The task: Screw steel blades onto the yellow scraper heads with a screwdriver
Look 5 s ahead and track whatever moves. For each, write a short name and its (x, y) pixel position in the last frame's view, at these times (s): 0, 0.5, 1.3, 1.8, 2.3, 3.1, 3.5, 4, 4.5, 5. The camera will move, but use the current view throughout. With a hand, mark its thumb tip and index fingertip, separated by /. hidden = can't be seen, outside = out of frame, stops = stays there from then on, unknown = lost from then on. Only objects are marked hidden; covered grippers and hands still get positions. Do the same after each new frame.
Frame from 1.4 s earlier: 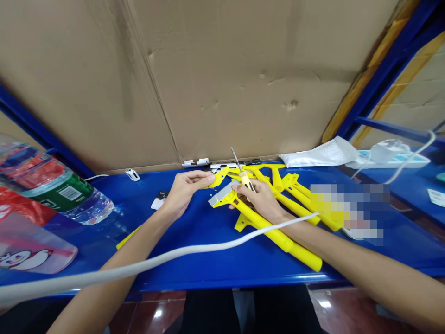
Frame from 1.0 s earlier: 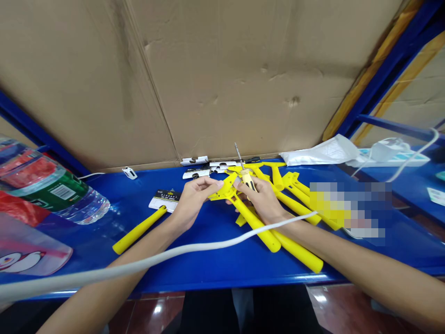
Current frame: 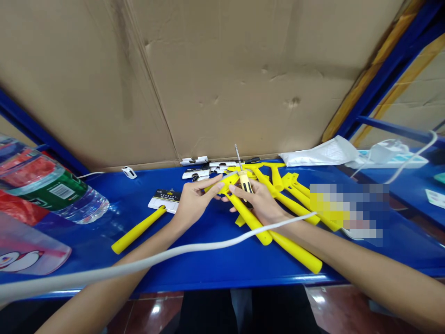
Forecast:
yellow scraper with steel blade: (243, 211) (244, 212) (246, 211) (247, 209) (247, 208) (249, 206) (256, 196) (248, 203) (252, 211) (253, 209)
yellow plastic clamp plate: (223, 184) (223, 184) (226, 184) (228, 182) (229, 181) (232, 179) (242, 167) (226, 179) (230, 186) (229, 187)
cream and black screwdriver: (244, 179) (247, 178) (249, 180) (253, 179) (254, 179) (255, 177) (264, 167) (245, 173) (245, 181) (245, 180)
left hand: (227, 184)/(224, 175) (227, 190)/(226, 177) (230, 196)/(230, 176) (229, 195)/(228, 174) (228, 194)/(228, 175) (210, 173)/(217, 170) (212, 191)/(210, 192) (212, 177)/(208, 179) (226, 193)/(222, 188) (226, 194)/(223, 185)
right hand: (227, 188)/(229, 185) (227, 189)/(229, 187) (229, 186)/(231, 195) (232, 184)/(234, 196) (230, 188)/(235, 199) (233, 183)/(233, 193) (242, 169)/(241, 177) (227, 180)/(226, 183) (227, 190)/(225, 195) (227, 189)/(227, 195)

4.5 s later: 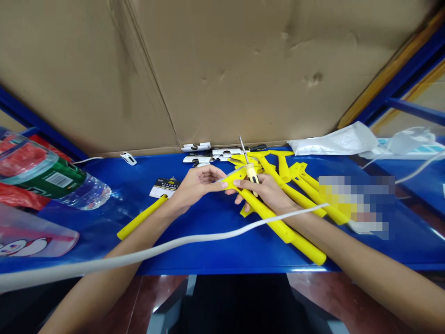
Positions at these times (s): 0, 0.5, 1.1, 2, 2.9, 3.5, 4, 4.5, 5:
yellow scraper with steel blade: (258, 205) (259, 203) (263, 182) (258, 206) (259, 213) (258, 203) (257, 203) (256, 201) (264, 190)
yellow plastic clamp plate: (235, 178) (234, 178) (254, 155) (230, 182) (227, 194) (236, 177) (236, 177) (237, 175) (253, 158)
cream and black screwdriver: (251, 173) (251, 171) (278, 154) (250, 174) (246, 179) (256, 172) (258, 172) (259, 172) (277, 164)
left hand: (230, 186)/(226, 180) (230, 186)/(227, 176) (223, 186)/(226, 184) (213, 192)/(215, 191) (242, 187)/(236, 177) (236, 170)/(232, 172) (233, 171)/(232, 169) (231, 170)/(233, 168) (255, 190)/(260, 165)
right hand: (232, 182)/(230, 186) (232, 182)/(231, 187) (254, 155)/(253, 165) (231, 186)/(232, 190) (228, 196)/(230, 198) (234, 180)/(233, 184) (235, 182)/(234, 188) (235, 180)/(233, 186) (255, 165)/(257, 174)

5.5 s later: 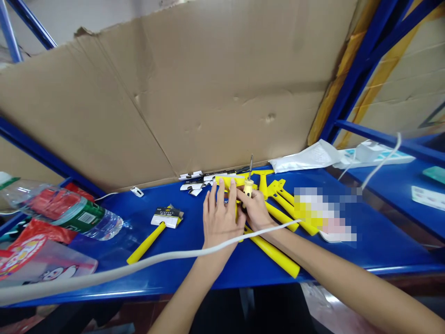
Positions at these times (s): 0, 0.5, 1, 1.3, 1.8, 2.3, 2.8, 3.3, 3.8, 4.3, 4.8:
yellow scraper with steel blade: (237, 199) (224, 200) (180, 194) (179, 199) (175, 200) (175, 196) (175, 193) (181, 199) (187, 206) stops
yellow plastic clamp plate: (231, 181) (225, 183) (188, 173) (187, 178) (184, 179) (182, 175) (179, 174) (188, 180) (195, 186) stops
cream and black screwdriver: (248, 186) (244, 192) (231, 193) (225, 205) (220, 207) (217, 205) (214, 206) (209, 177) stops
left hand: (235, 208)/(234, 182) (223, 204)/(228, 185) (186, 194)/(183, 171) (184, 197)/(182, 177) (178, 202)/(186, 179) (179, 197)/(179, 174) (177, 193)/(172, 173) (184, 197)/(182, 178) (193, 204)/(193, 184) (193, 204)/(194, 185) (194, 205)/(195, 188)
right hand: (231, 188)/(235, 196) (226, 201)/(222, 193) (221, 202)/(223, 202) (225, 214)/(226, 211) (218, 213)/(221, 213) (219, 215)/(219, 211) (217, 215)/(217, 212) (202, 185)/(204, 187) (202, 191)/(205, 189) stops

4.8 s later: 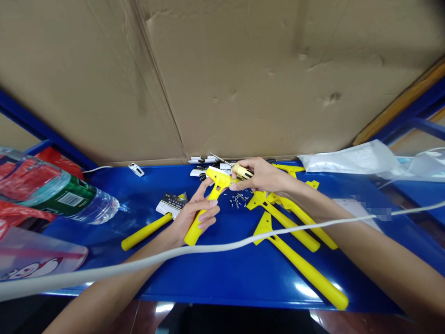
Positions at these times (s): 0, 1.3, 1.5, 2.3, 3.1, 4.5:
cream and black screwdriver: (239, 171) (259, 154) (256, 161) (252, 164) (246, 167) (248, 168)
left hand: (218, 204)/(217, 179) (212, 194)/(205, 168) (214, 193)/(206, 169) (214, 195)/(207, 170) (217, 195)/(210, 173) (223, 202)/(216, 176)
right hand: (228, 188)/(234, 180) (265, 158)/(258, 154) (259, 167)/(253, 163) (254, 169)/(249, 165) (249, 175)/(237, 167) (242, 176)/(235, 168)

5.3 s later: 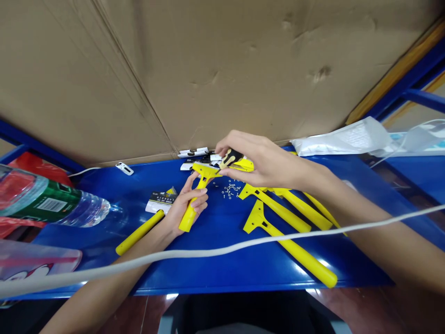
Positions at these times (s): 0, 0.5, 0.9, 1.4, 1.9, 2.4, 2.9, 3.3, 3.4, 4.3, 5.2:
yellow scraper with steel blade: (197, 193) (197, 193) (197, 193) (195, 191) (196, 191) (195, 190) (195, 190) (194, 190) (194, 189) (183, 183) (185, 184)
yellow plastic clamp plate: (207, 171) (206, 170) (206, 170) (204, 168) (205, 169) (204, 168) (204, 167) (202, 168) (201, 167) (189, 158) (192, 161)
left hand: (207, 191)/(202, 168) (206, 191)/(200, 167) (206, 191)/(200, 167) (204, 190)/(198, 164) (205, 191)/(197, 164) (204, 190)/(195, 162) (204, 191)/(194, 162) (203, 190)/(194, 161) (202, 189)/(194, 162) (194, 184)/(183, 157) (195, 184)/(187, 158)
right hand: (225, 169)/(217, 160) (226, 168)/(217, 157) (227, 169)/(221, 159) (229, 167)/(217, 151) (230, 167)/(224, 153) (230, 164)/(225, 155) (227, 165)/(220, 147) (225, 165)/(217, 150) (225, 165)/(218, 147) (222, 170)/(218, 160) (227, 162)/(225, 152)

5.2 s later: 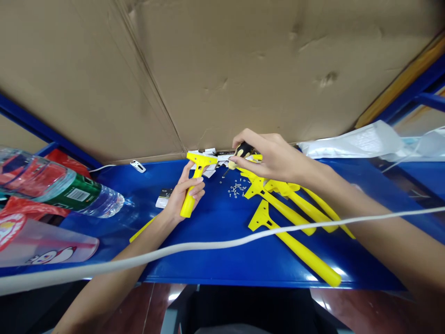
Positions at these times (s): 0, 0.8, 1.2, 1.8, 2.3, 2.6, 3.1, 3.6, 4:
yellow scraper with steel blade: (195, 181) (207, 194) stops
yellow plastic clamp plate: (202, 160) (224, 173) stops
cream and black screwdriver: (236, 159) (240, 147) (239, 150) stops
left hand: (204, 181)/(197, 156) (214, 192)/(215, 167) (214, 192)/(216, 167) (214, 193)/(216, 166) (215, 193)/(217, 167) stops
right hand: (235, 160)/(233, 151) (240, 148)/(243, 138) (239, 151)/(241, 139) (239, 153)/(240, 141) (239, 154)/(240, 142) stops

